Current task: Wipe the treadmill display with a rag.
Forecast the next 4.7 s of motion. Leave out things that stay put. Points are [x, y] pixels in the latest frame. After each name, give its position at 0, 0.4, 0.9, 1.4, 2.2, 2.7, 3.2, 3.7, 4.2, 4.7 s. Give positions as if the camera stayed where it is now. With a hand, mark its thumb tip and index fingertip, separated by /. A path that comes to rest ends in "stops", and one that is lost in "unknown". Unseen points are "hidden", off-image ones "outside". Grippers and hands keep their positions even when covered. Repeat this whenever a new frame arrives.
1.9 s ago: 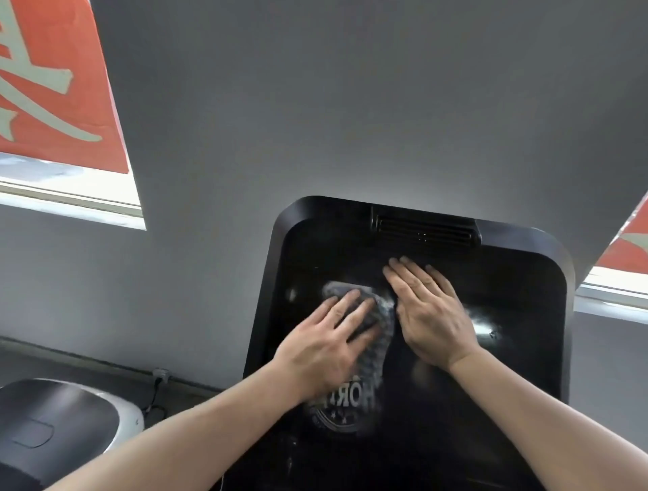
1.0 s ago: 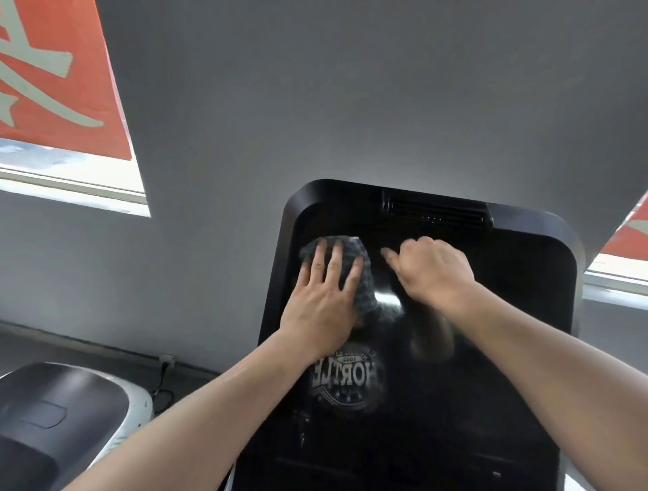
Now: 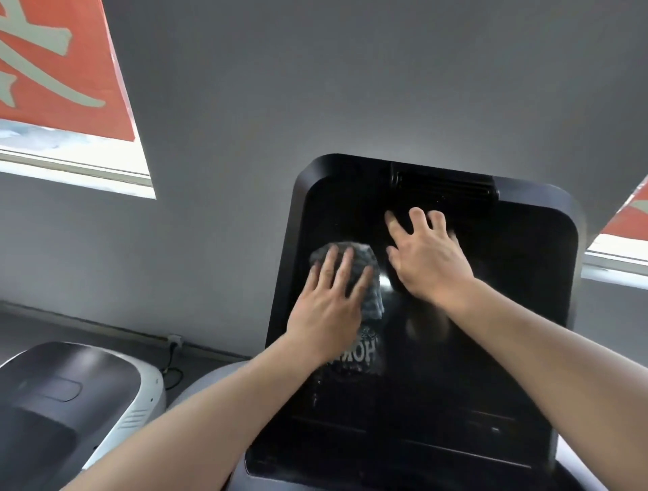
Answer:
blue patterned rag: [350, 278] [364, 302] [342, 243] [350, 330] [327, 370] [319, 374] [316, 391] [328, 396] [340, 424] [310, 420]
left hand: [359, 310]/[367, 265] [370, 333]/[382, 288] [356, 266]/[354, 224] [353, 365]/[365, 319] [334, 402]/[341, 358] [328, 408]/[329, 363] [342, 428]/[326, 380] [362, 440]/[337, 385] [348, 471]/[330, 425] [341, 469]/[313, 413]
right hand: [390, 248]/[395, 212] [391, 249]/[395, 213] [403, 252]/[395, 212] [408, 255]/[396, 213] [411, 262]/[397, 213] stops

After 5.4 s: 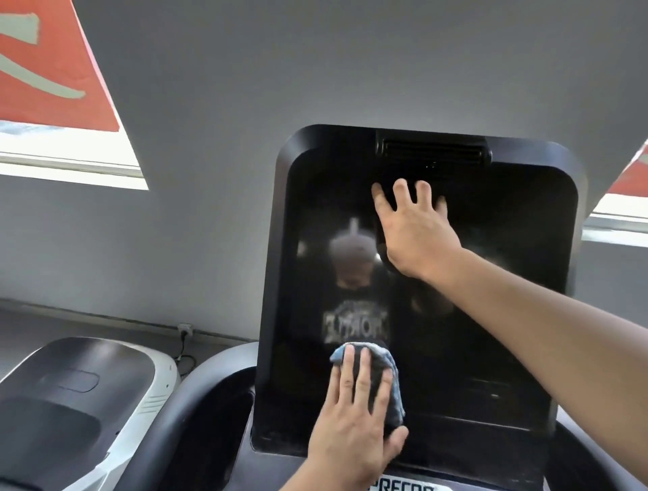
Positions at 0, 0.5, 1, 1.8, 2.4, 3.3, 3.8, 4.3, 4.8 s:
blue patterned rag: [369, 380] [346, 346] [316, 303] [282, 234] [316, 216] [281, 184] [302, 143] [302, 141] [314, 137]
right hand: [403, 239]/[384, 185] [401, 236]/[383, 182] [314, 278]/[313, 258] [288, 234]/[274, 209] [330, 225]/[321, 197] [287, 199]/[278, 171] [293, 156]/[295, 120] [301, 155]/[294, 118] [318, 148]/[312, 114]

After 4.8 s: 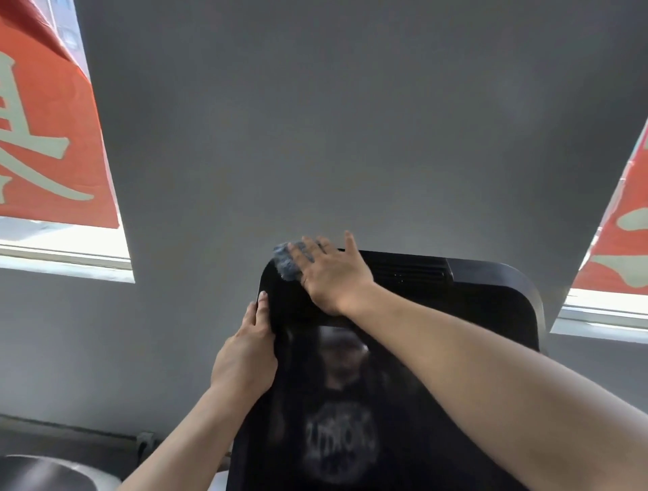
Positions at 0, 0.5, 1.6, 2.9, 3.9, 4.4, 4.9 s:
blue patterned rag: [297, 260] [329, 261] [469, 279] outside outside outside outside
left hand: [265, 339]/[258, 291] [280, 303]/[277, 256] [338, 285]/[350, 248] [461, 329]/[479, 296] outside outside outside
right hand: [300, 271]/[296, 240] [322, 268]/[331, 238] [436, 288]/[460, 251] outside/[552, 475] outside outside outside

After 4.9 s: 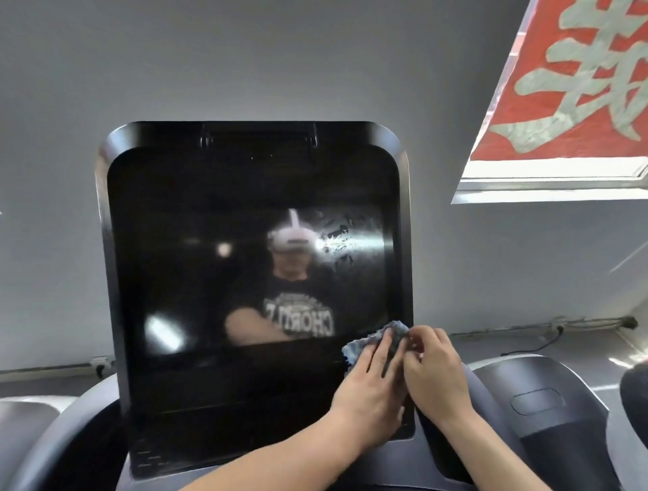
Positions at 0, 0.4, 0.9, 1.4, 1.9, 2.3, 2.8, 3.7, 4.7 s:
blue patterned rag: [377, 347] [280, 377] [168, 400] [151, 380] [134, 372] [134, 353] [148, 410] [276, 450] [336, 472]
left hand: [397, 401]/[403, 347] [288, 436]/[292, 380] [192, 451]/[183, 394] [157, 396]/[148, 368] [142, 387]/[114, 360] [139, 368]/[111, 342] [163, 439]/[148, 404] [329, 474]/[302, 427] outside/[335, 483]
right hand: [415, 354]/[407, 342] [374, 386]/[360, 373] [311, 405]/[297, 380] [289, 426]/[274, 371] [294, 430]/[280, 380] [287, 445]/[276, 386] [287, 446]/[278, 384] outside outside/[346, 463]

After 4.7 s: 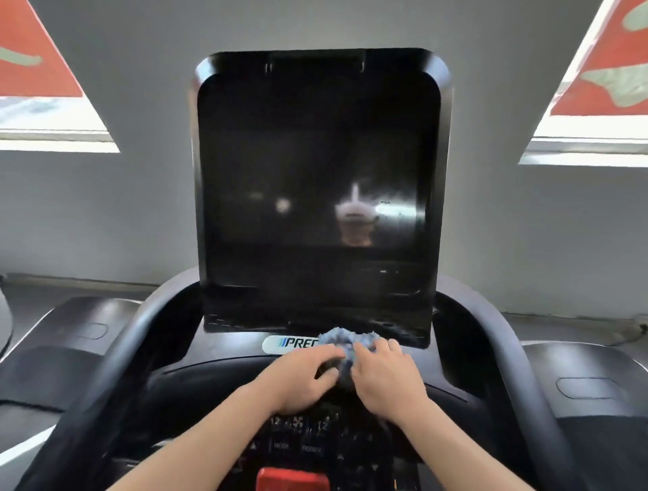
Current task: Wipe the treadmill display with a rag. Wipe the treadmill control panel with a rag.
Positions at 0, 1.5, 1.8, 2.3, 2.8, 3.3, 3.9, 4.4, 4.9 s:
blue patterned rag: [349, 346] [371, 451] [365, 447] [382, 483] [350, 474] [349, 467] [394, 455] [385, 440] [353, 405]
left hand: [335, 371]/[348, 353] [304, 441]/[322, 398] [305, 443]/[323, 398] [306, 445]/[325, 405] [344, 432]/[331, 442] [357, 454]/[352, 435] [336, 425]/[353, 391] [334, 329]/[336, 358] [293, 390]/[331, 354]
right hand: [362, 362]/[360, 348] [381, 479]/[384, 437] [374, 475]/[381, 450] outside/[377, 477] [364, 462]/[355, 444] [373, 456]/[346, 439] [466, 417]/[425, 381] [498, 399]/[431, 375] [380, 439]/[455, 369]

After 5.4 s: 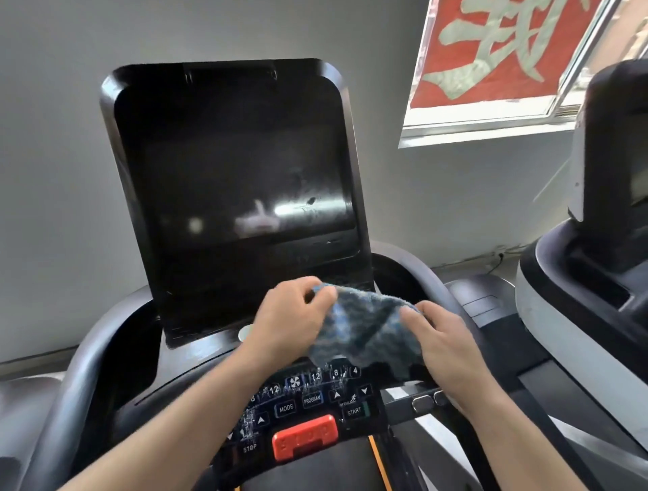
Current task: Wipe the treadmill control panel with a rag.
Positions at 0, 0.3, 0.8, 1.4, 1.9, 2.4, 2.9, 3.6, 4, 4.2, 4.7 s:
blue patterned rag: [364, 328] [396, 353] [401, 378] [357, 358] [378, 407] [383, 410] [377, 387] [361, 367] [345, 354] [346, 355] [352, 363]
left hand: [331, 288]/[323, 310] [380, 313]/[379, 296] [310, 355]/[315, 340] [291, 381]/[303, 348] [296, 392]/[301, 348] [296, 396]/[302, 348] [295, 400]/[303, 348] [284, 402]/[300, 351] stops
right hand: [399, 308]/[413, 336] [407, 328]/[395, 318] [404, 368]/[392, 355] [369, 400]/[357, 355] [383, 458]/[370, 412] [373, 456]/[364, 414] [366, 436]/[364, 388] [348, 399]/[349, 362] [339, 387]/[331, 355] [326, 385]/[317, 357] [340, 394]/[336, 358]

